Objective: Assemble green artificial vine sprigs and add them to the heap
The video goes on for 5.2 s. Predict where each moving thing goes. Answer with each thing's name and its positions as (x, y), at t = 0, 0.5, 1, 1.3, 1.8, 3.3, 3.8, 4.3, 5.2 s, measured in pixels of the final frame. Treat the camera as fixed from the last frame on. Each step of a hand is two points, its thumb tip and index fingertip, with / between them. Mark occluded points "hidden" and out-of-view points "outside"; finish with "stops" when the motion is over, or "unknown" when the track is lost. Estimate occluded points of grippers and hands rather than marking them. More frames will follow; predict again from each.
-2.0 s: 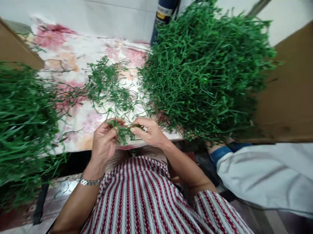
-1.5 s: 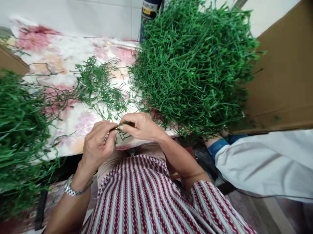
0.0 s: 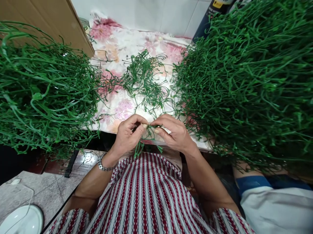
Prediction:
green artificial vine sprig: (147, 132) (154, 134) (153, 139) (152, 155) (149, 145) (152, 155) (150, 138) (154, 160) (136, 134)
left hand: (146, 125)/(148, 126) (151, 135)/(154, 137) (152, 141)/(150, 147) (141, 151)/(138, 161) (142, 143)/(140, 150) (148, 153)/(146, 162) (149, 136)/(148, 139) (148, 157)/(142, 159) (151, 114)/(145, 119)
right hand: (154, 130)/(151, 126) (155, 135)/(152, 129) (153, 143)/(153, 139) (160, 152)/(165, 157) (188, 148)/(189, 152) (158, 158)/(165, 163) (150, 141)/(154, 142) (152, 159)/(164, 163) (180, 110)/(178, 94)

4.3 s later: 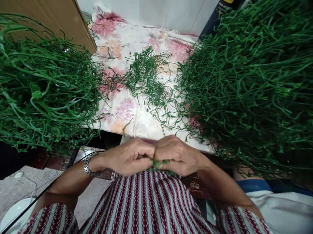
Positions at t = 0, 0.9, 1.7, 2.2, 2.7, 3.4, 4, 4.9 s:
green artificial vine sprig: (156, 164) (137, 136) (148, 118) (150, 109) (153, 113) (151, 122) (142, 139) (141, 141)
left hand: (149, 160)/(144, 163) (154, 115)/(148, 121) (153, 97)/(146, 102) (150, 94)/(146, 98) (153, 112)/(156, 108) (154, 120)/(153, 119) (149, 130)/(138, 133) (144, 128)/(140, 132)
right hand: (154, 163)/(166, 167) (184, 112)/(183, 96) (170, 121)/(165, 124) (150, 115)/(154, 116) (151, 113)/(160, 117) (152, 121)/(159, 124) (149, 133)/(158, 135) (171, 125)/(171, 133)

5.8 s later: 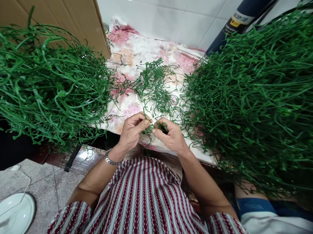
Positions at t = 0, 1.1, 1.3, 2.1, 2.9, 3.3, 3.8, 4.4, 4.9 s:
green artificial vine sprig: (149, 129) (150, 136) (149, 136) (150, 138) (154, 141) (154, 153) (150, 143) (153, 146) (150, 154)
left hand: (151, 121)/(147, 124) (149, 135)/(147, 137) (150, 134)/(147, 136) (153, 135)/(142, 142) (155, 132)/(150, 143) (157, 152)/(148, 162) (154, 133)/(150, 141) (156, 148)/(141, 148) (154, 150)/(145, 158)
right hand: (153, 130)/(157, 131) (154, 135)/(156, 134) (153, 134)/(154, 133) (152, 141)/(153, 133) (160, 138)/(159, 140) (162, 166)/(165, 165) (161, 141)/(158, 142) (156, 152)/(169, 153) (159, 156)/(159, 159)

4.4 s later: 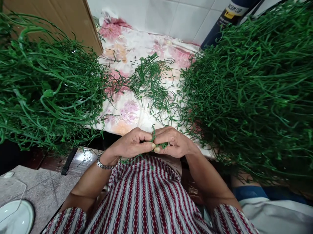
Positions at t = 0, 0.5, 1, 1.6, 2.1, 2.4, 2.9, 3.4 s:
green artificial vine sprig: (152, 144) (150, 152) (141, 139) (146, 134) (144, 135) (139, 133) (140, 127) (140, 128)
left hand: (155, 145)/(140, 147) (154, 149)/(144, 156) (146, 129)/(143, 138) (150, 121)/(149, 125) (148, 120)/(142, 130) (139, 110)/(137, 118) (139, 111)/(140, 119) (140, 114)/(142, 121)
right hand: (155, 150)/(168, 150) (159, 154)/(159, 157) (198, 102)/(197, 104) (146, 137)/(147, 135) (146, 135)/(153, 143) (151, 142)/(150, 147) (166, 128)/(161, 119) (161, 130)/(160, 133)

